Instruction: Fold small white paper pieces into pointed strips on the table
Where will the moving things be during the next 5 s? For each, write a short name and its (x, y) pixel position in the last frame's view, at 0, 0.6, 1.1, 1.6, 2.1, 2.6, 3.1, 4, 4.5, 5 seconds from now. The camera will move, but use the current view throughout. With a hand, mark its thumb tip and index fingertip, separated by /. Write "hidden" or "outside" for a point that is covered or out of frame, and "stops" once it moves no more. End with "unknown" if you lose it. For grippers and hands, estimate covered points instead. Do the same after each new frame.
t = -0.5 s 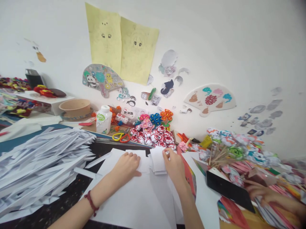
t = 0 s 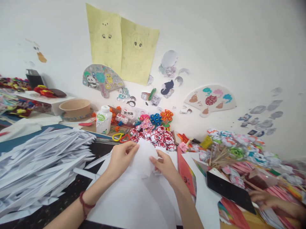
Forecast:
small white paper piece: (144, 157) (149, 159) (144, 160) (145, 160) (145, 160) (144, 159) (142, 167) (145, 167) (146, 163) (151, 160)
left hand: (139, 146)/(139, 150) (145, 149)/(146, 147) (146, 151)/(146, 152) (147, 152)/(146, 153) (147, 152)/(146, 154) (146, 153)/(145, 154) (144, 150)/(140, 157) (145, 152)/(141, 159) (146, 153)/(141, 162) (148, 157)/(141, 166)
right hand: (152, 157)/(151, 153) (154, 154)/(157, 161) (153, 153)/(148, 159) (152, 153)/(151, 159) (152, 154)/(151, 161) (152, 154)/(151, 160) (149, 157)/(151, 163) (151, 158)/(153, 162) (155, 155)/(156, 159) (159, 152)/(160, 156)

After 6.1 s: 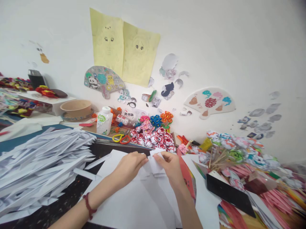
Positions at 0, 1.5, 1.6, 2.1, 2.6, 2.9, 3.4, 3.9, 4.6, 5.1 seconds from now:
small white paper piece: (154, 163) (160, 162) (159, 162) (152, 172) (151, 180) (150, 181) (143, 162) (142, 152) (146, 160) (147, 175)
left hand: (147, 160)/(143, 167) (149, 159)/(149, 162) (152, 160)/(151, 163) (146, 156)/(145, 161) (148, 159)/(146, 165) (146, 160)/(146, 165) (140, 150)/(139, 154) (132, 141)/(132, 142) (146, 155)/(144, 159) (147, 162)/(147, 169)
right hand: (156, 155)/(154, 159) (173, 151)/(172, 158) (168, 152)/(168, 159) (151, 161)/(150, 166) (150, 163)/(148, 168) (153, 165)/(152, 170) (156, 164)/(155, 168) (164, 154)/(161, 158) (152, 154)/(148, 158) (156, 160)/(148, 162)

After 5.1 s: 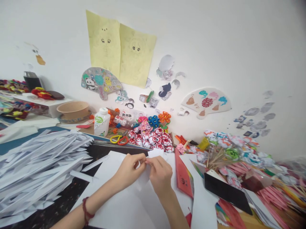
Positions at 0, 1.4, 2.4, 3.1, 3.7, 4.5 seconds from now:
small white paper piece: (144, 175) (146, 175) (142, 170) (145, 174) (145, 167) (140, 161)
left hand: (145, 163)/(144, 169) (143, 161)/(143, 165) (138, 156)/(139, 159) (148, 167)/(149, 158) (141, 163)/(142, 169) (142, 150)/(143, 157)
right hand: (153, 161)/(146, 163) (147, 164)/(145, 168) (154, 169)/(154, 174) (155, 171)/(154, 174) (152, 170)/(152, 173) (146, 161)/(144, 163)

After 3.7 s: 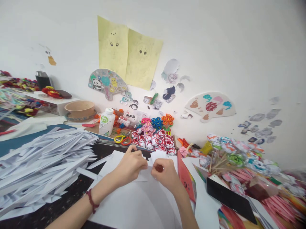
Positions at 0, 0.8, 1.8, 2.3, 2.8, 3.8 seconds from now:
small white paper piece: (149, 168) (144, 161) (151, 156) stops
left hand: (145, 164)/(146, 170) (147, 151)/(147, 157) (151, 161)/(152, 146) (147, 155)/(151, 143) (147, 154)/(151, 143) (145, 154)/(149, 143)
right hand: (156, 171)/(155, 174) (150, 162)/(149, 164) (156, 158)/(156, 159) (157, 157)/(155, 158) (157, 158)/(154, 159) (157, 157)/(156, 162)

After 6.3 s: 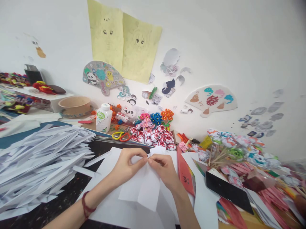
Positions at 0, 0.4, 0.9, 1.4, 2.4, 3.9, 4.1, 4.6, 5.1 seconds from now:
small white paper piece: (142, 183) (142, 183) (143, 174) (143, 176) (143, 172) (144, 165) (145, 161) (142, 168) (141, 171)
left hand: (148, 158)/(148, 162) (148, 155)/(148, 160) (146, 153)/(146, 156) (146, 153)/(146, 155) (141, 155)/(139, 158) (140, 152)/(139, 154) (139, 151)/(138, 153) (136, 156)/(134, 160) (136, 159)/(131, 164)
right hand: (150, 159)/(147, 166) (151, 157)/(148, 164) (152, 155)/(149, 158) (152, 156)/(150, 159) (150, 160)/(149, 162) (150, 160)/(148, 158) (149, 158)/(148, 157) (148, 162)/(147, 162) (147, 165)/(146, 166)

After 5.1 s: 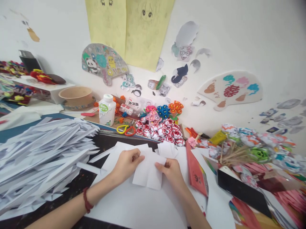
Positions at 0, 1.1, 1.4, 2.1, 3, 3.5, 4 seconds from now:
small white paper piece: (149, 170) (150, 172) (150, 171) (151, 169) (153, 165) (152, 163) (153, 156)

